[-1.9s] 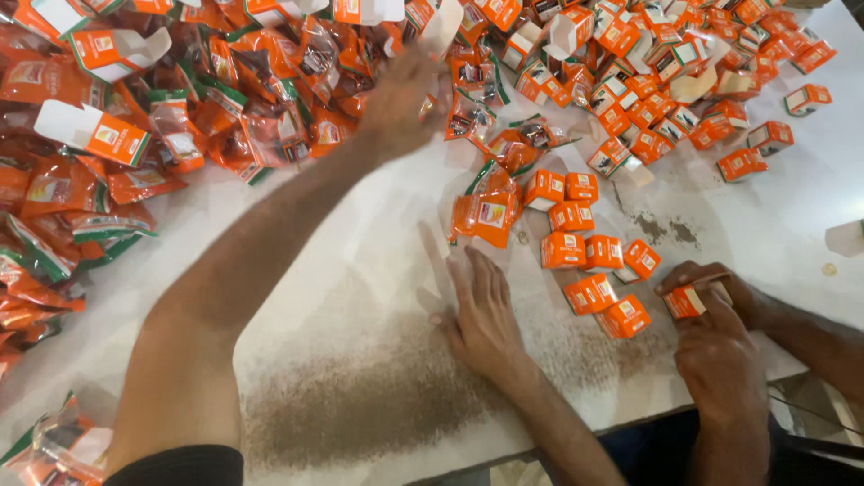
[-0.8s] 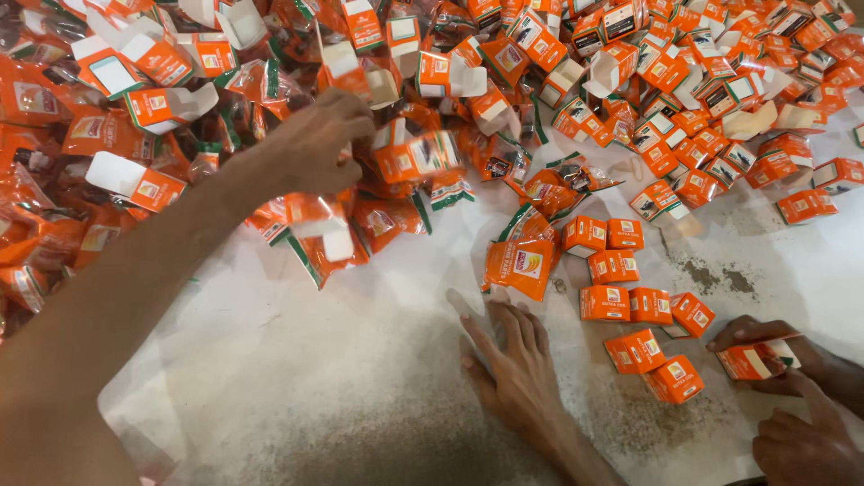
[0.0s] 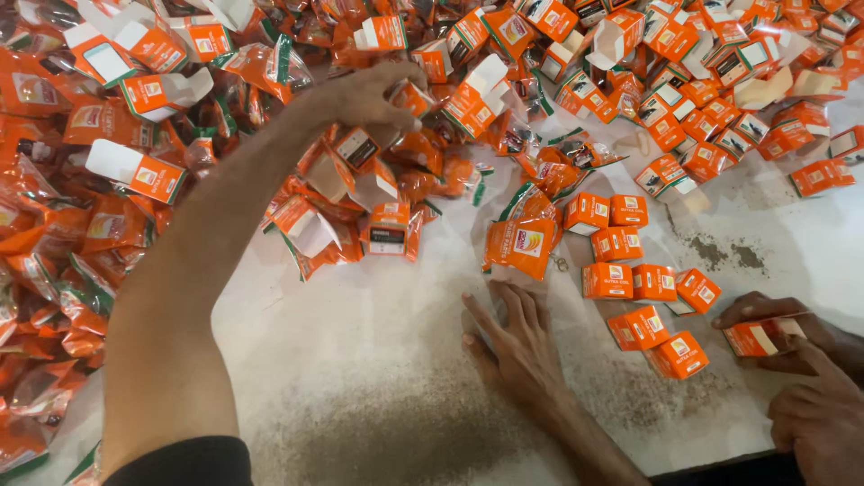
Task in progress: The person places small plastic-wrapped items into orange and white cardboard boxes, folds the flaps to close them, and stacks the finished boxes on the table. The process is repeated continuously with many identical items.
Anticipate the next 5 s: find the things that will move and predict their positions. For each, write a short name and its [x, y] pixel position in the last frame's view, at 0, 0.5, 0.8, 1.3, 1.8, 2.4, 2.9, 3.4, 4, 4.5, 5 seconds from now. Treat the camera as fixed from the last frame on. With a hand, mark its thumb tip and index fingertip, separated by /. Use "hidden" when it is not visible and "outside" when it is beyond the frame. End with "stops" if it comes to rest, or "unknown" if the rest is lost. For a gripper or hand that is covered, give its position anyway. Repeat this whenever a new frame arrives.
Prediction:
orange and white cardboard box: [412, 101] [341, 135] [432, 388] [499, 394] [503, 385] [438, 392] [428, 406] [439, 415] [421, 404] [423, 410] [435, 418]
orange and white cardboard box: hidden [362, 240] [362, 240] [362, 240] [362, 240] [311, 313] [314, 327] stops
orange and white cardboard box: hidden [251, 257] [262, 273] stops
orange and white cardboard box: hidden [341, 195] [357, 230] stops
orange and white cardboard box: hidden [418, 288] [418, 288] [436, 296] [243, 201] [177, 220] stops
orange and green plastic packet: hidden hidden [414, 224] [414, 224] [423, 206] [410, 307] outside [425, 424] [417, 400] hidden hidden
left hand: [422, 133]/[430, 90] [342, 186]/[345, 109] [441, 444]/[430, 351] [446, 323]/[450, 270] [434, 242]/[444, 215] [398, 315]/[409, 294] outside/[392, 464] [419, 430]/[426, 396] [422, 388]/[417, 381] [423, 397]/[425, 387] [414, 433]/[426, 416]
right hand: [468, 339]/[467, 294] [466, 330]/[480, 280] [400, 412]/[454, 362] [450, 423]/[468, 380] [471, 409]/[505, 356] [421, 420]/[446, 367] [433, 423]/[444, 371] [415, 442]/[430, 390] [423, 431]/[445, 395] [429, 433]/[427, 401] [431, 426]/[458, 404]

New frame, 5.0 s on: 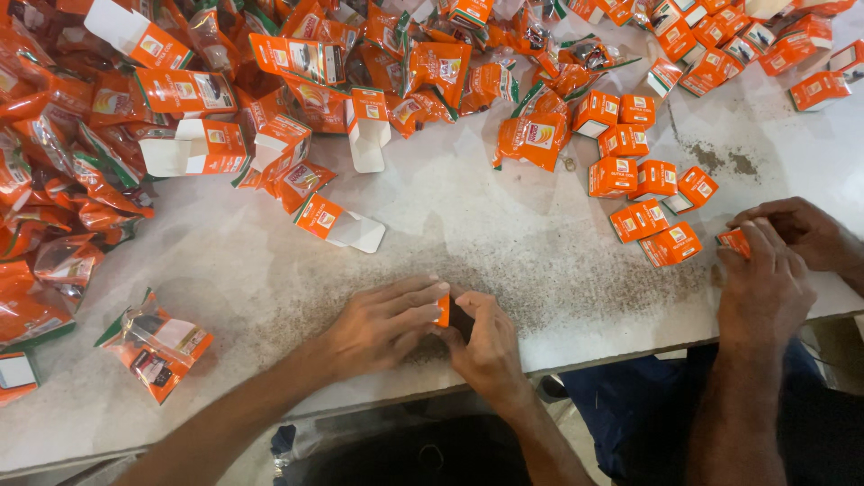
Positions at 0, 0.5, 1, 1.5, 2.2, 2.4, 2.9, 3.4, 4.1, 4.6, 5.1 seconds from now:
orange and white cardboard box: [441, 311] [441, 313] [581, 188] stops
orange and white cardboard box: [325, 219] [325, 219] [441, 287] [430, 291] [433, 292] [434, 297] [424, 288] [422, 290] [434, 293] [429, 296] [549, 199]
orange and white cardboard box: [281, 143] [281, 143] [281, 143] [281, 143] [281, 143] [281, 143] [281, 143] [281, 143] [281, 143] [281, 143] [309, 188]
orange and green plastic packet: [302, 182] [302, 182] [302, 182] [331, 206] [422, 307] [431, 304] [422, 290] [419, 293] hidden hidden hidden
left hand: [421, 327]/[433, 308] [414, 347]/[416, 331] [407, 317]/[414, 264] [316, 223]/[334, 194] [414, 324]/[419, 302] [423, 320]/[427, 290] [422, 291]/[418, 265] [394, 297]/[421, 280] [420, 318]/[433, 292] [408, 330]/[424, 314] [291, 174]/[290, 155]
right hand: [435, 325]/[462, 302] [441, 322]/[453, 280] [419, 319]/[445, 261] [422, 319]/[439, 268] [441, 317]/[446, 278] [427, 323]/[444, 280] [426, 319]/[453, 271] [430, 313]/[424, 279] [431, 310]/[455, 283] [433, 311]/[457, 269] [416, 299]/[450, 249]

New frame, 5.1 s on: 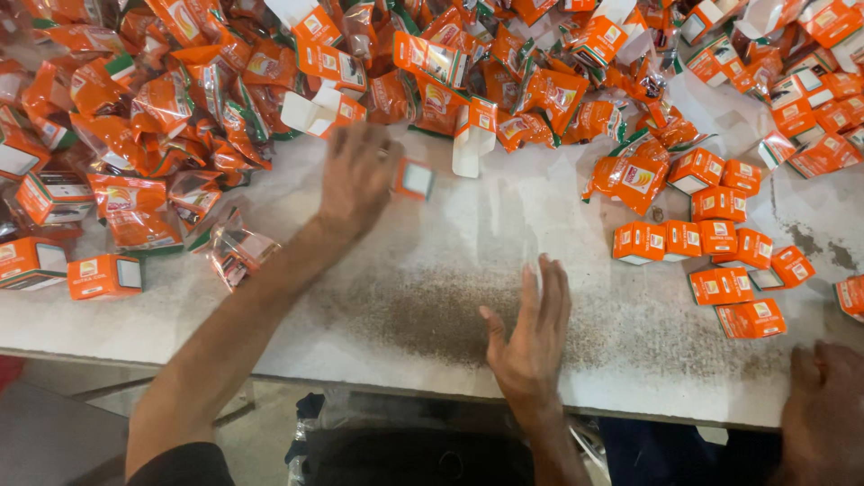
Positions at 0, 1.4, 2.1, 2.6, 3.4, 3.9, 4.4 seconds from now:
orange and white cardboard box: [410, 180] [455, 310] [451, 305] [446, 315] [457, 317] [501, 292] [609, 236]
orange and white cardboard box: [475, 131] [475, 131] [475, 131] [475, 131] [475, 131] [475, 131] [510, 268]
orange and green plastic packet: [238, 251] [453, 323] [450, 307] hidden hidden hidden hidden
left hand: [392, 164]/[397, 146] [437, 345]/[451, 310] [455, 302]/[439, 294] [442, 308]/[448, 305] [442, 339]/[444, 325] [448, 314]/[451, 285] [462, 261]/[475, 243]
right hand: [481, 308]/[530, 267] [446, 340]/[465, 304] [447, 337]/[474, 302] [458, 338]/[453, 306] [453, 335]/[474, 314] [490, 307]/[531, 272] [499, 316]/[570, 271]

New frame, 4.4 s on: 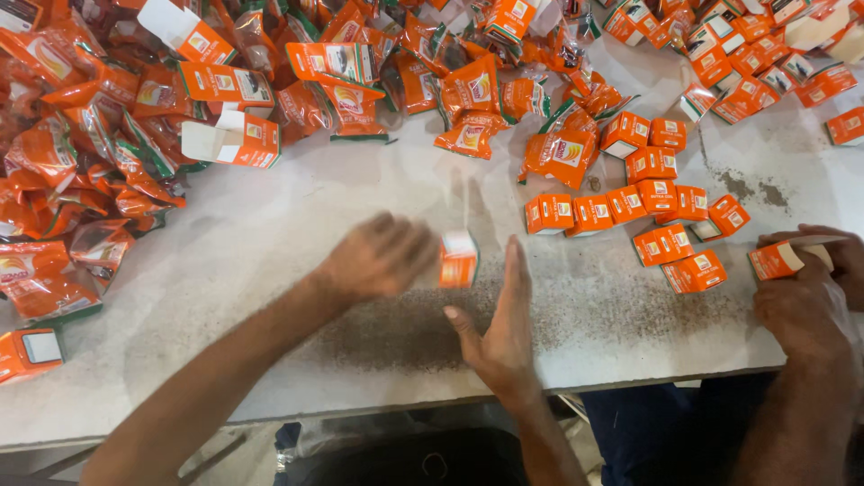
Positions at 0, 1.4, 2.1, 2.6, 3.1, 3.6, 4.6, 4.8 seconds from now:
orange and white cardboard box: [456, 261] [452, 290] [450, 290] [442, 292] [437, 298] [438, 313] [536, 236] [541, 234]
orange and white cardboard box: hidden [331, 125] [331, 125] [331, 125] [331, 125] [331, 125] [331, 125] [352, 124]
orange and green plastic packet: [352, 109] [439, 289] [440, 292] [442, 299] [435, 302] hidden hidden hidden
left hand: [411, 260]/[421, 240] [430, 329]/[449, 309] [448, 309]/[447, 295] [441, 291]/[424, 278] [417, 283]/[433, 292] [430, 336]/[443, 304] [351, 199]/[334, 151] [365, 142]/[367, 89]
right hand: [453, 311]/[515, 254] [439, 328]/[452, 290] [440, 327]/[448, 284] [435, 323]/[467, 283] [438, 322]/[443, 291] [439, 319]/[459, 307] [484, 280]/[540, 239] [453, 292]/[500, 246]

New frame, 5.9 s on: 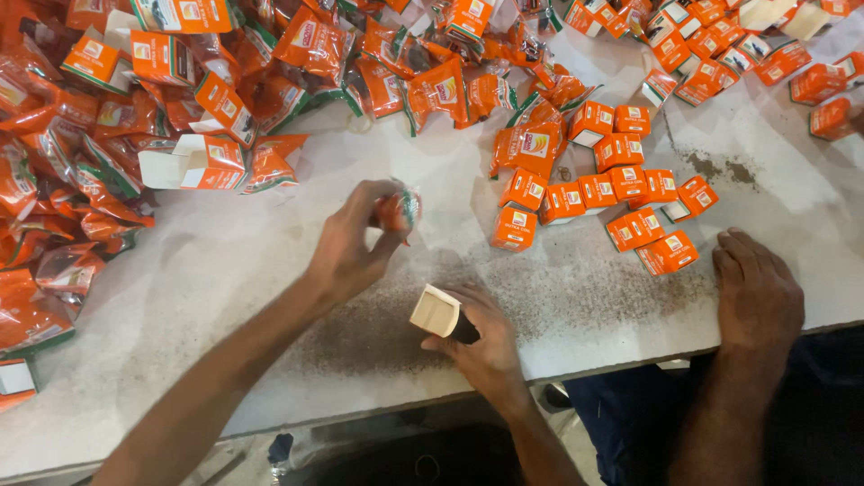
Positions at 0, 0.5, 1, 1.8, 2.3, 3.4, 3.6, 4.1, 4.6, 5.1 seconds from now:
orange and white cardboard box: [439, 312] [444, 300] [435, 304] [421, 303] [423, 315] [505, 241] [543, 209] [558, 209] stops
orange and white cardboard box: hidden hidden hidden hidden [461, 220] [475, 203] [456, 207] [460, 282] [442, 282] [431, 269]
orange and green plastic packet: [397, 212] [433, 313] [430, 309] [416, 305] hidden hidden hidden hidden hidden hidden
orange and green plastic packet: [437, 93] [437, 93] [437, 93] [437, 93] [437, 93] [437, 93] [437, 93] [445, 92] [387, 243] [427, 284]
left hand: [401, 233]/[394, 195] [425, 358]/[431, 317] [432, 324]/[430, 304] [398, 309]/[417, 301] [405, 337]/[431, 305] [462, 237]/[473, 185] [441, 240]/[457, 200] [440, 126]/[444, 66] [394, 263]/[384, 236] [426, 303]/[427, 271]
right hand: [421, 344]/[439, 292] [431, 335]/[436, 291] [426, 336]/[434, 293] [429, 332]/[432, 294] [439, 329]/[449, 304] [496, 259]/[518, 209] [506, 246]/[549, 192] [449, 304]/[466, 262] [433, 315]/[450, 267] [432, 298]/[432, 254]

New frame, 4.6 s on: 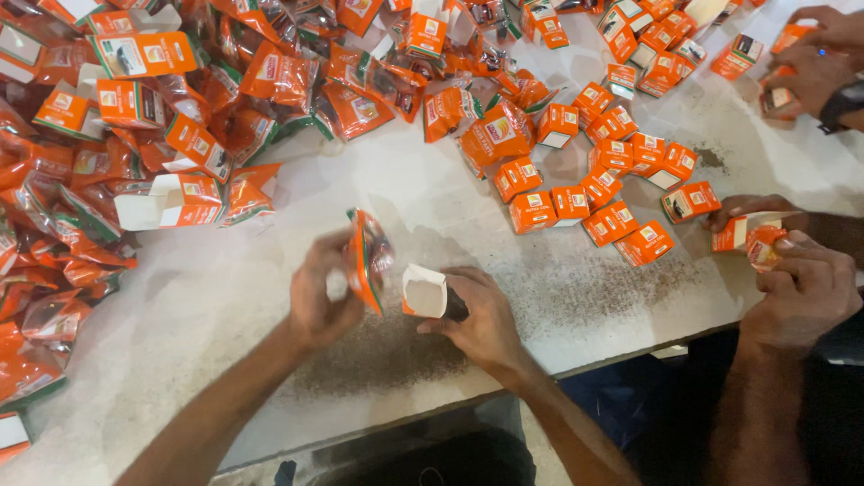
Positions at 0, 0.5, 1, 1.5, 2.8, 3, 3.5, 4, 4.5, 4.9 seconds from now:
orange and white cardboard box: [427, 293] [415, 282] [409, 283] [404, 282] [407, 287] [404, 285] [488, 189] stops
orange and white cardboard box: [177, 201] [177, 201] [177, 201] [177, 201] [177, 201] [177, 201] [273, 214] [378, 270] [410, 280] [388, 271]
orange and green plastic packet: [367, 261] [410, 297] [407, 285] [396, 286] hidden hidden hidden hidden hidden hidden
orange and green plastic packet: [251, 193] [251, 193] [251, 193] [251, 193] [251, 193] [251, 193] [251, 193] [267, 196] [385, 287] [379, 275]
left hand: [377, 279]/[364, 254] [413, 315]/[411, 283] [404, 289]/[390, 258] [393, 300]/[401, 272] [397, 322]/[404, 301] [386, 324]/[397, 299] [266, 255]/[269, 228] [288, 225]/[287, 197] [383, 308]/[371, 302] [387, 302]/[383, 268]
right hand: [422, 327]/[434, 277] [420, 309]/[415, 267] [414, 313]/[423, 265] [422, 308]/[406, 270] [415, 307]/[428, 271] [407, 310]/[411, 259] [386, 301]/[403, 230] [387, 295]/[388, 249] [398, 299]/[397, 260] [390, 303]/[397, 257]

